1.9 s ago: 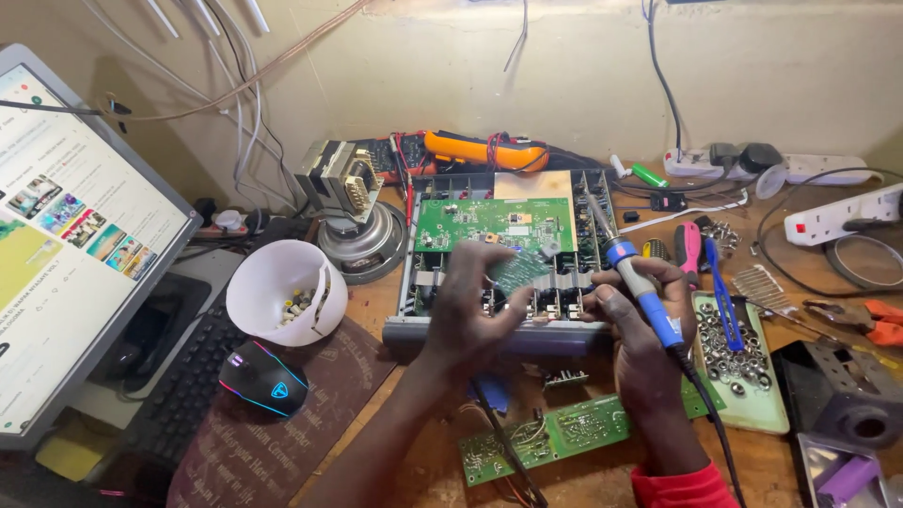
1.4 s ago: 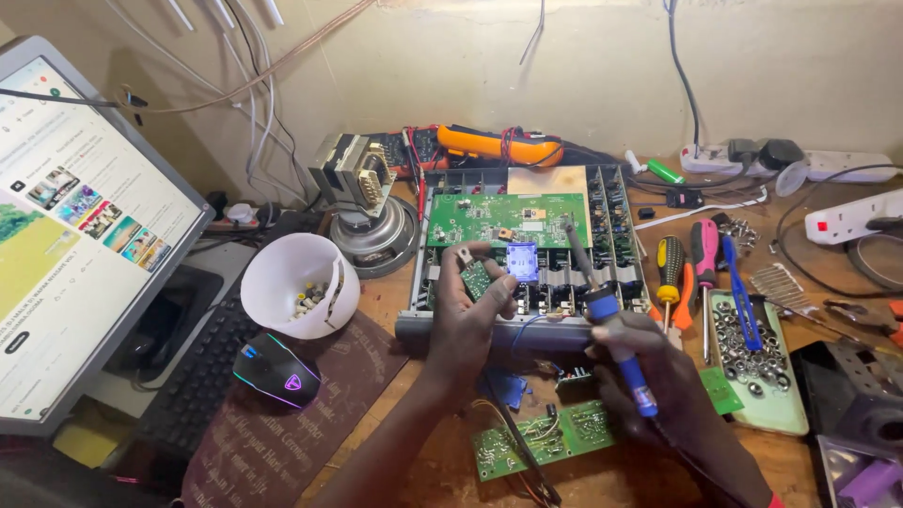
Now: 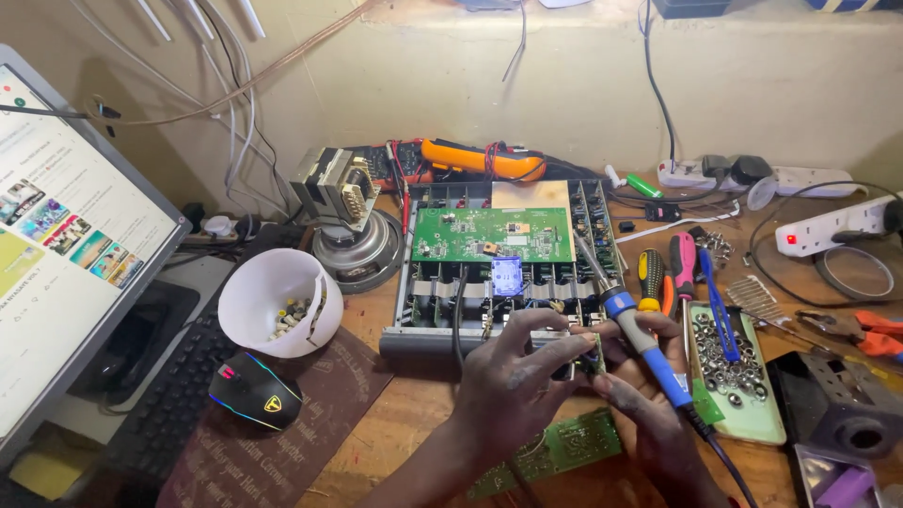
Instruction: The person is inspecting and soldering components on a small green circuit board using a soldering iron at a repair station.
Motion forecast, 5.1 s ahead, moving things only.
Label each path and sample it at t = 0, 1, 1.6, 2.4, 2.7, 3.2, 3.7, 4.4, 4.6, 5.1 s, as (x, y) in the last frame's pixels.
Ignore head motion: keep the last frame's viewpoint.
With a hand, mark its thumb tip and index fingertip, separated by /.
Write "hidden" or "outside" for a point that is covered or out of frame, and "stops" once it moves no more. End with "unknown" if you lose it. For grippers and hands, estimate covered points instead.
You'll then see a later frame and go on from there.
blue and grey soldering iron: (635, 332) (624, 344) (623, 344) (654, 336) (656, 333) (653, 335) (655, 333) (650, 335) (649, 337) (642, 351)
small green circuit board with USB port: hidden (532, 368) (523, 352) (503, 343) (497, 360) (516, 361) (516, 365) (540, 381) (543, 387) (542, 376)
small green circuit board with wires and yellow transformer: (588, 358) (591, 358) (593, 361) (613, 357) (618, 348) (621, 346) (621, 347) (614, 358) (616, 359) (594, 364)
left hand: (583, 374)/(587, 338) (565, 358)/(576, 343) (552, 345)/(566, 332) (526, 323)/(531, 312) (509, 334)/(531, 322) (558, 350)/(555, 323) (556, 352)/(545, 323) (574, 364)/(574, 353) (576, 369)/(582, 359) (585, 383)/(587, 343)
right hand: (603, 381)/(632, 322) (612, 362)/(619, 325) (620, 362)/(622, 328) (633, 382)/(657, 323) (630, 374)/(656, 318) (636, 367)/(650, 317) (640, 364)/(651, 316) (630, 382)/(651, 320) (629, 381)/(646, 321) (600, 391)/(643, 351)

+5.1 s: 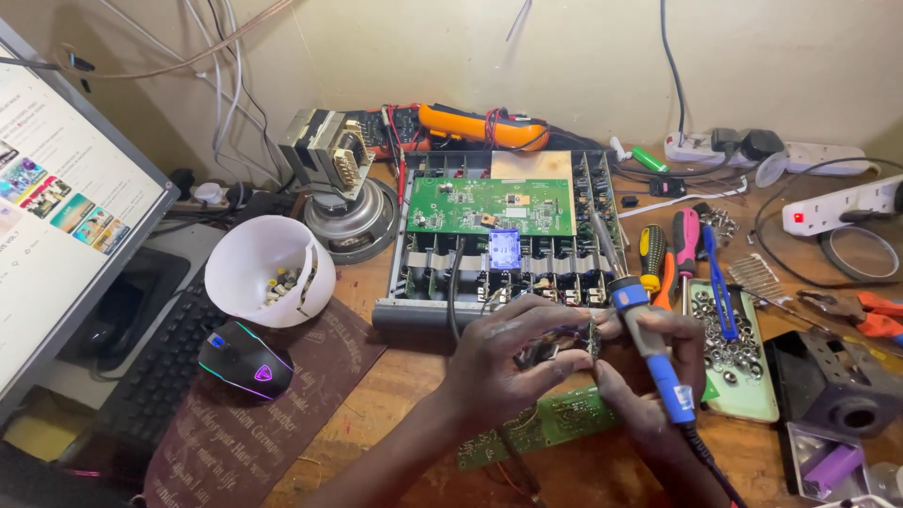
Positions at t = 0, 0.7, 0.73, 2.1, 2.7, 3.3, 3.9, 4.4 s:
blue and grey soldering iron: (643, 327) (644, 335) (642, 335) (638, 337) (636, 337) (634, 330) (634, 322) (627, 398)
small green circuit board with USB port: (539, 351) (530, 336) (530, 336) (529, 353) (529, 350) (529, 350) (520, 339) (507, 316)
small green circuit board with wires and yellow transformer: (593, 340) (588, 337) (588, 337) (582, 341) (582, 339) (579, 335) (594, 348) (578, 364)
left hand: (583, 359)/(587, 318) (565, 339)/(577, 322) (563, 338)/(578, 322) (517, 289)/(577, 284) (509, 289)/(565, 278) (509, 290)/(565, 277) (492, 282)/(558, 280) (480, 277)/(502, 281)
right hand: (598, 367)/(645, 328) (584, 368)/(646, 335) (583, 368)/(643, 336) (574, 366)/(632, 335) (568, 362)/(633, 334) (571, 357)/(628, 328) (583, 353)/(628, 313) (623, 411)/(623, 391)

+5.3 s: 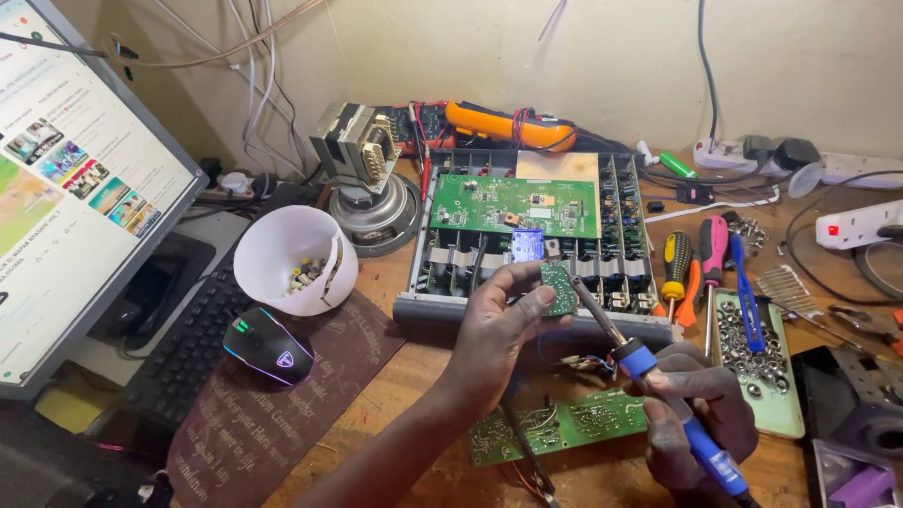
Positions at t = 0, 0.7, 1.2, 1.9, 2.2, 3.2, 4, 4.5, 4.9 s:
right hand: (658, 400)/(657, 384) (656, 391)/(659, 379) (665, 394)/(666, 379) (666, 397)/(663, 382) (665, 394)/(667, 383) (666, 399)/(665, 385) (676, 399)/(678, 390) (668, 400)/(672, 386) (668, 400)/(666, 389)

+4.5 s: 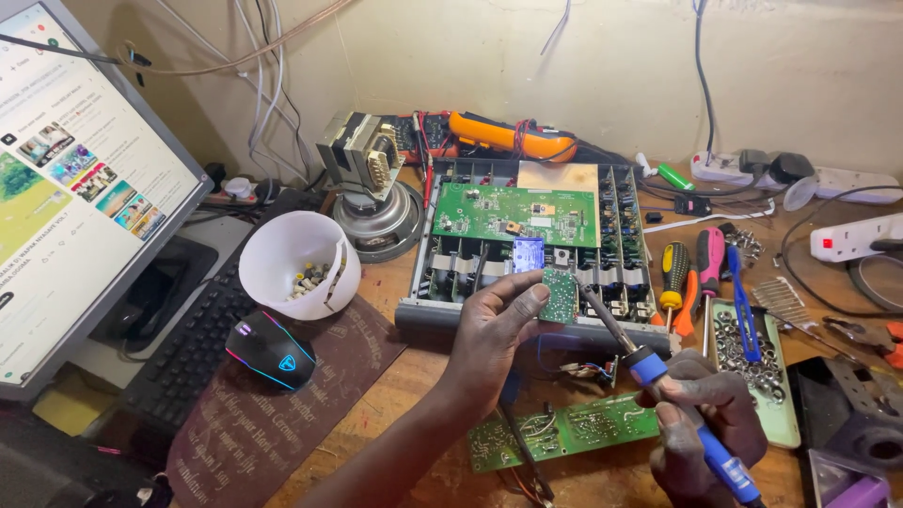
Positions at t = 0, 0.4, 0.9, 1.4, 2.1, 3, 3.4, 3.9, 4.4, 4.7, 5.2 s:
blue and grey soldering iron: (670, 395) (668, 396) (667, 396) (673, 396) (680, 327) (631, 340) (675, 303) (662, 314) stops
small green circuit board with USB port: (559, 294) (557, 294) (558, 294) (561, 294) (567, 300) (544, 296) (582, 332) (587, 330) (607, 359) (601, 348) (591, 349)
small green circuit board with wires and yellow transformer: (602, 373) (602, 373) (602, 373) (602, 373) (602, 373) (606, 361) (608, 355) (620, 322) (640, 318) stops
left hand: (541, 289)/(549, 272) (542, 290)/(551, 272) (541, 290)/(552, 273) (543, 290)/(554, 272) (554, 300)/(563, 276) (536, 296)/(535, 292) (572, 335)/(571, 323) (577, 324)/(575, 313) (597, 357)/(597, 347) (588, 349)/(594, 339) (578, 352)/(582, 340)
right hand: (666, 406)/(671, 392) (666, 406)/(664, 395) (664, 404)/(665, 393) (670, 406)/(673, 393) (632, 359)/(677, 319) (606, 385)/(624, 342) (624, 333)/(667, 292) (628, 328)/(658, 305) (655, 331)/(664, 297) (657, 330)/(662, 293) (662, 335)/(662, 298)

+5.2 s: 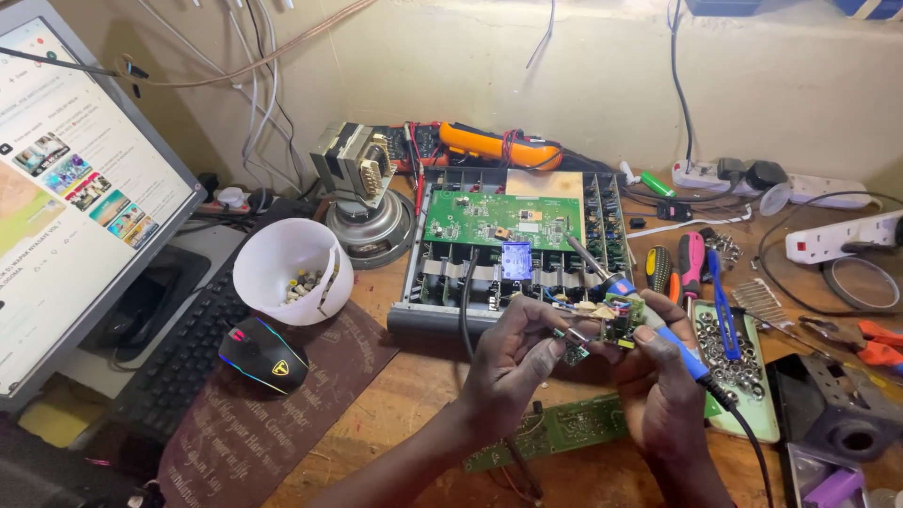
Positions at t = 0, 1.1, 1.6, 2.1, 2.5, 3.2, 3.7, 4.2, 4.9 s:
blue and grey soldering iron: (648, 315) (644, 316) (643, 316) (642, 314) (641, 316) (646, 312) (656, 314) (663, 328) (656, 326)
small green circuit board with USB port: (573, 344) (602, 368) (605, 370) (604, 373) (601, 365) (590, 356) (584, 347) (572, 339) (563, 335)
left hand: (561, 347)/(565, 336) (584, 364)/(595, 354) (584, 364)/(599, 358) (586, 367)/(597, 361) (583, 363)/(592, 352) (578, 359)/(584, 348) (568, 350)/(577, 340) (559, 334)/(566, 321) (551, 328)/(558, 318)
right hand: (642, 332)/(642, 297) (637, 336)/(644, 299) (638, 335)/(643, 296) (635, 336)/(641, 297) (635, 332)/(640, 296) (620, 344)/(649, 302) (611, 348)/(658, 305) (602, 351)/(658, 322) (596, 351)/(652, 322)

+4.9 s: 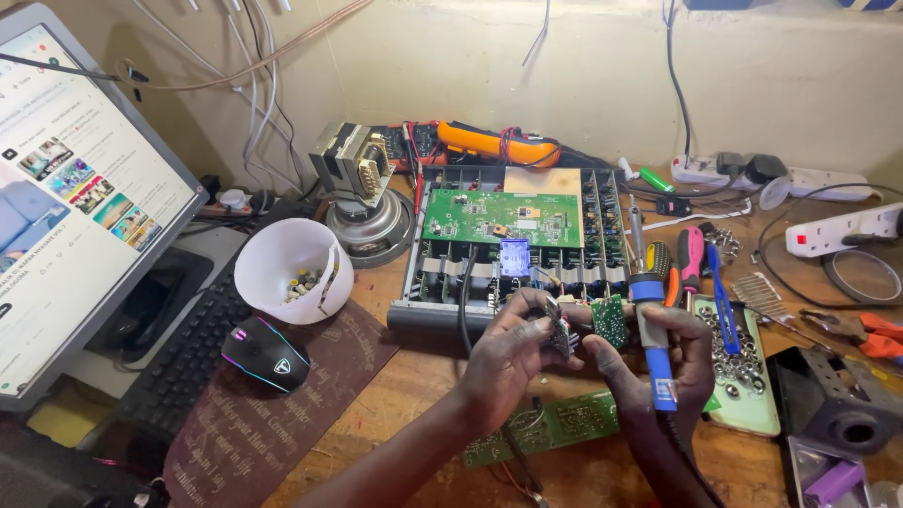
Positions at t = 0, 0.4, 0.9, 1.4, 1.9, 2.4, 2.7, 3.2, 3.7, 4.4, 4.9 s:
blue and grey soldering iron: (652, 319) (638, 314) (633, 313) (640, 316) (642, 319) (641, 324) (637, 326) (627, 329) (688, 380) (689, 381) (688, 363)
small green circuit board with USB port: (559, 329) (568, 336) (571, 343) (575, 344) (565, 334) (558, 331) (553, 333) (544, 325) (527, 313) stops
small green circuit board with wires and yellow transformer: (608, 320) (611, 310) (612, 315) (609, 316) (604, 315) (600, 320) (595, 323) (582, 324) (563, 311) (558, 307) (556, 302)
left hand: (546, 322)/(554, 313) (556, 334)/(562, 325) (558, 338)/(566, 326) (562, 346)/(569, 334) (553, 334)/(557, 322) (545, 327)/(550, 310) (543, 322)/(547, 310) (537, 320)/(534, 303) (520, 304)/(522, 287) (513, 302)/(518, 287) (507, 297)/(517, 285)
right hand: (592, 345)/(648, 315) (620, 331)/(641, 300) (622, 332)/(635, 301) (616, 336)/(643, 303) (599, 345)/(639, 310) (585, 348)/(637, 318) (575, 350)/(634, 321) (579, 355)/(622, 325) (700, 391)/(699, 381) (705, 381)/(697, 375) (709, 360)/(690, 357)

